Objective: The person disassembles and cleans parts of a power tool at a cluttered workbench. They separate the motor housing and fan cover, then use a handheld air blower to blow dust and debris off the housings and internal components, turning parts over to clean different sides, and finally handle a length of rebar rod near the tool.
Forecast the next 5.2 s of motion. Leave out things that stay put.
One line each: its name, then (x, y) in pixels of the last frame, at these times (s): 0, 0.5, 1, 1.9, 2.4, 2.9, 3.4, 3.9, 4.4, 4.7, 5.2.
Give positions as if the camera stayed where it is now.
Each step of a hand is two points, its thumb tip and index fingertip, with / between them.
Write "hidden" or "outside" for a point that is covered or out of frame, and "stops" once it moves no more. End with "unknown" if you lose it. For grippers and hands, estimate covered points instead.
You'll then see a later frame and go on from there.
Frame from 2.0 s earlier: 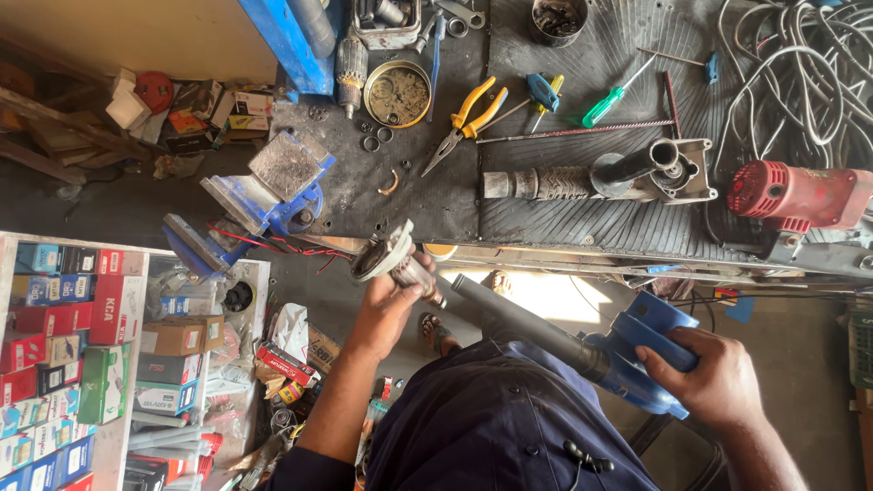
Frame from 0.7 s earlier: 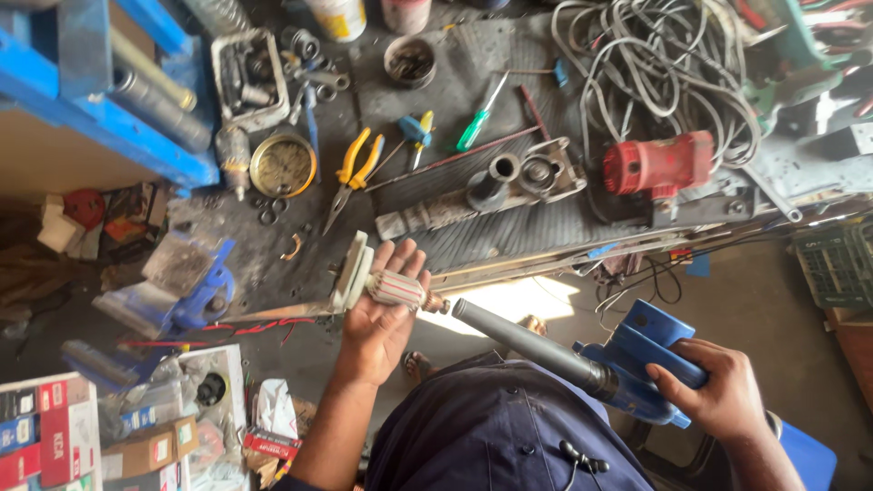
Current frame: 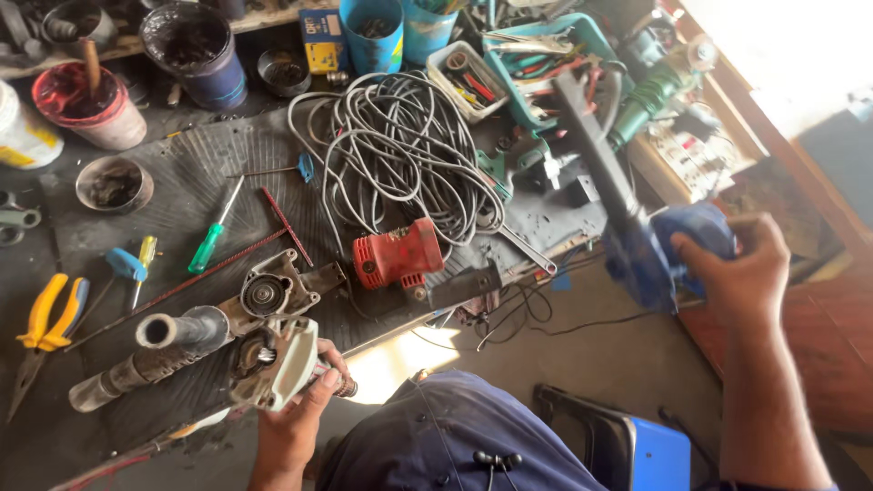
blue handheld air blower: (648, 245) (559, 181) (545, 176) stops
motor armature with metal end plate: (289, 366) (270, 358) (260, 346) (177, 339) (245, 282) (241, 275) (229, 278) (235, 279) (240, 286) (241, 288) (236, 281)
left hand: (332, 376)/(330, 354) (314, 384)/(311, 355) (306, 382)/(303, 344) (219, 337)/(220, 324) (256, 249)/(253, 248) (200, 315)/(184, 286) (277, 348)/(233, 301) (280, 355)/(241, 301) (261, 355)/(246, 305) (261, 356)/(248, 305) (260, 355)/(252, 311)
right hand: (675, 238)/(710, 236) (586, 146)/(614, 147) unknown

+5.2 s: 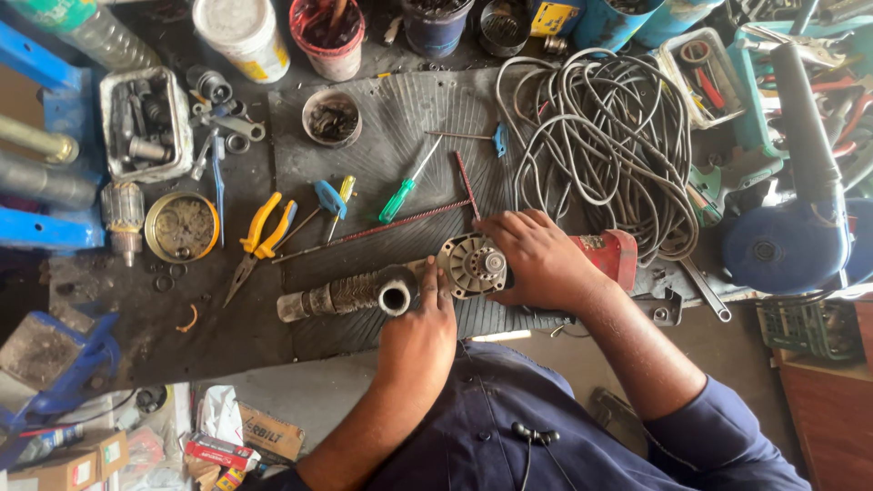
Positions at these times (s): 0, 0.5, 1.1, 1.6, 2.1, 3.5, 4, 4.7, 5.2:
red motor housing with handle: (604, 259) (604, 259) (604, 259) (604, 259) (604, 259) (616, 270) (630, 245) (493, 242) (461, 238)
left hand: (431, 316)/(432, 272) (426, 322)/(434, 276) (467, 312)/(428, 257) (469, 316)/(428, 262) (468, 317)/(426, 265) (422, 329)/(373, 297) (649, 289)/(680, 244) (561, 291)/(485, 214) (516, 268)/(443, 210)
right hand: (495, 298)/(477, 222) (500, 299)/(479, 226) (492, 300)/(485, 226) (504, 305)/(484, 232) (504, 308)/(484, 235) (670, 330)/(656, 305) (731, 185)/(731, 142) (731, 261)/(699, 219) (541, 310)/(552, 270)

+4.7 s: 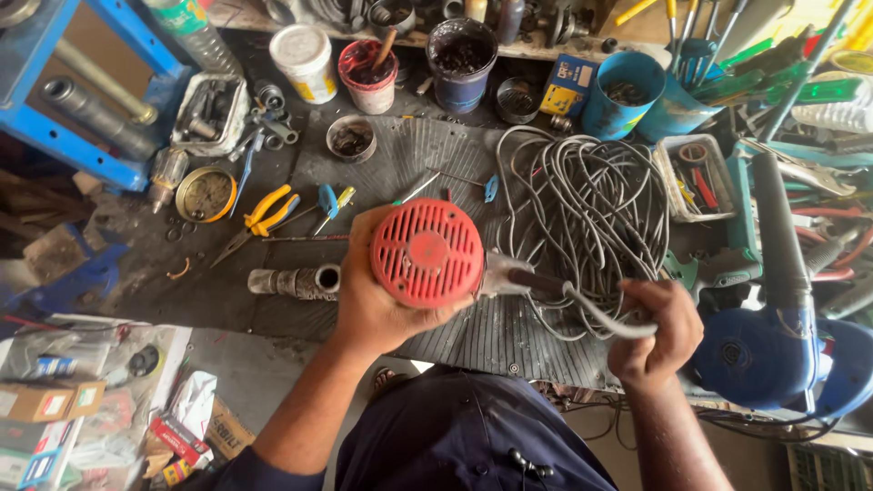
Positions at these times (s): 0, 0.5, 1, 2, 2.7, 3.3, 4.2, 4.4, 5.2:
red motor housing with handle: (428, 255) (414, 254) (418, 283) (433, 282) stops
left hand: (465, 305)/(409, 216) (450, 288)/(399, 221) (449, 333)/(402, 235) (416, 299)/(420, 239) (414, 300)/(420, 247) (412, 349)/(391, 280) (400, 360)/(391, 347) (389, 354)/(385, 347) (319, 368)/(343, 358)
right hand: (641, 324)/(631, 286) (481, 350)/(497, 310) (494, 302)/(483, 258) (503, 285)/(496, 276) (490, 284)/(490, 276) (416, 342)/(434, 292) (392, 312)/(407, 244) (347, 236)/(370, 182) (407, 352)/(430, 287)

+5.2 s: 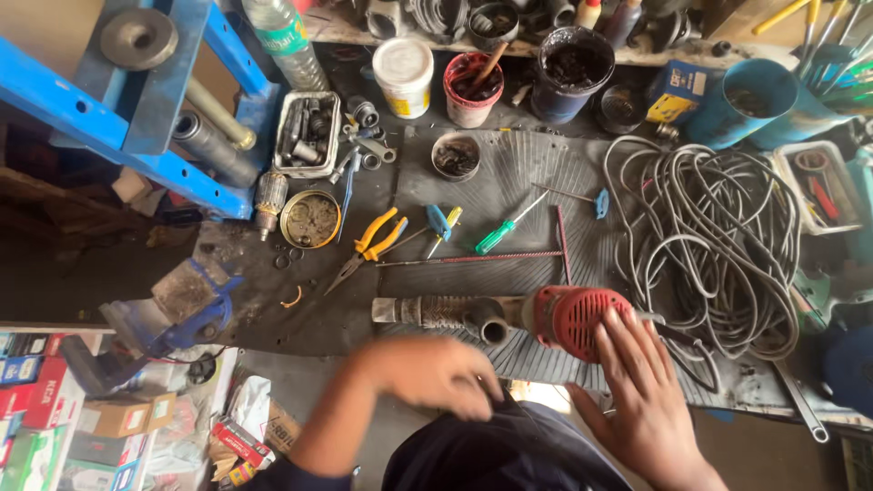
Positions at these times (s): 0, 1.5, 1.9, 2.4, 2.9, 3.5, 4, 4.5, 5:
bunch of dark screws: hidden (448, 108) (469, 180) (497, 281) (530, 396) (511, 371) (505, 380) (521, 355) (536, 354)
left hand: (481, 405)/(491, 390) (470, 114)/(474, 100) (452, 170)/(456, 162) (509, 292)/(514, 283) (552, 411)/(545, 402) (527, 367)/(537, 370) (508, 371)/(505, 364) (531, 356)/(525, 350) (540, 357)/(544, 343)
right hand: (569, 387)/(599, 323) (562, 384)/(617, 328) (563, 381)/(617, 331) (576, 389)/(613, 350) (570, 431)/(579, 407) (646, 274)/(640, 256) (589, 285)/(583, 273) (602, 300)/(593, 286) (610, 291)/(588, 276)

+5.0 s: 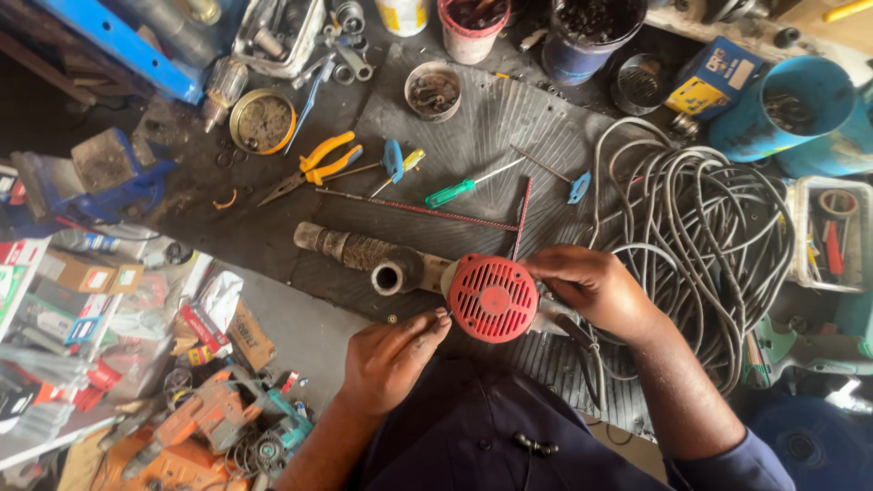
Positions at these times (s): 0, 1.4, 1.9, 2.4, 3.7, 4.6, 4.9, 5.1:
red rebar T-handle wrench: (457, 217) (457, 217) (457, 217) (457, 217) (489, 229) (495, 51) (321, 62) (375, 112)
bunch of dark screws: (434, 327) (404, 353) hidden hidden hidden hidden hidden hidden
left hand: (439, 332)/(445, 319) (397, 372)/(444, 326) (329, 307)/(371, 290) (385, 233)/(410, 229) (455, 243)/(461, 241) (434, 171)/(440, 167) (416, 203)/(420, 183) (436, 222)/(433, 206)
right hand: (548, 284)/(527, 262) (402, 391)/(432, 359) (515, 374)/(534, 367) (524, 365)/(534, 370) (500, 364)/(508, 357) (498, 383)/(509, 392) (498, 377)/(502, 372) (488, 370)/(495, 368)

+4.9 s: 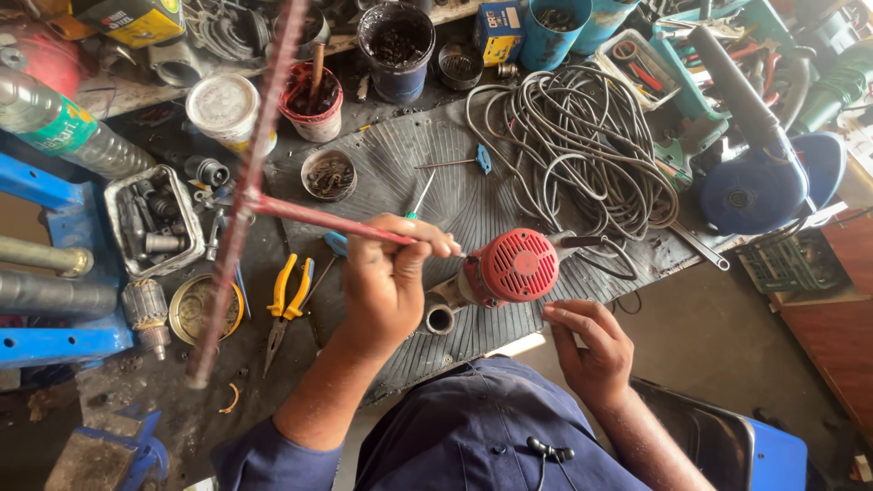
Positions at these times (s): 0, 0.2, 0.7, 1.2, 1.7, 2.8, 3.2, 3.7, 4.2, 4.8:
red rebar T-handle wrench: (266, 205) (330, 210) (488, 146) (583, 160) (598, 121) (600, 124) (608, 136) (626, 134) (622, 147) (626, 121)
left hand: (423, 241)/(414, 226) (444, 242)/(434, 233) (489, 231)/(487, 220) (524, 248)/(524, 201) (525, 213)/(531, 190) (538, 212)/(534, 172) (551, 242)/(544, 191) (527, 220)/(548, 193) (537, 222)/(542, 190) (539, 234)/(531, 182)
right hand: (553, 317)/(553, 310) (543, 319)/(547, 312) (545, 298)/(557, 280) (489, 241)/(495, 230) (500, 238)/(497, 223) (498, 232)/(503, 201) (500, 235)/(503, 217) (488, 282)/(495, 231) (485, 281)/(493, 236) (498, 231)/(499, 217)

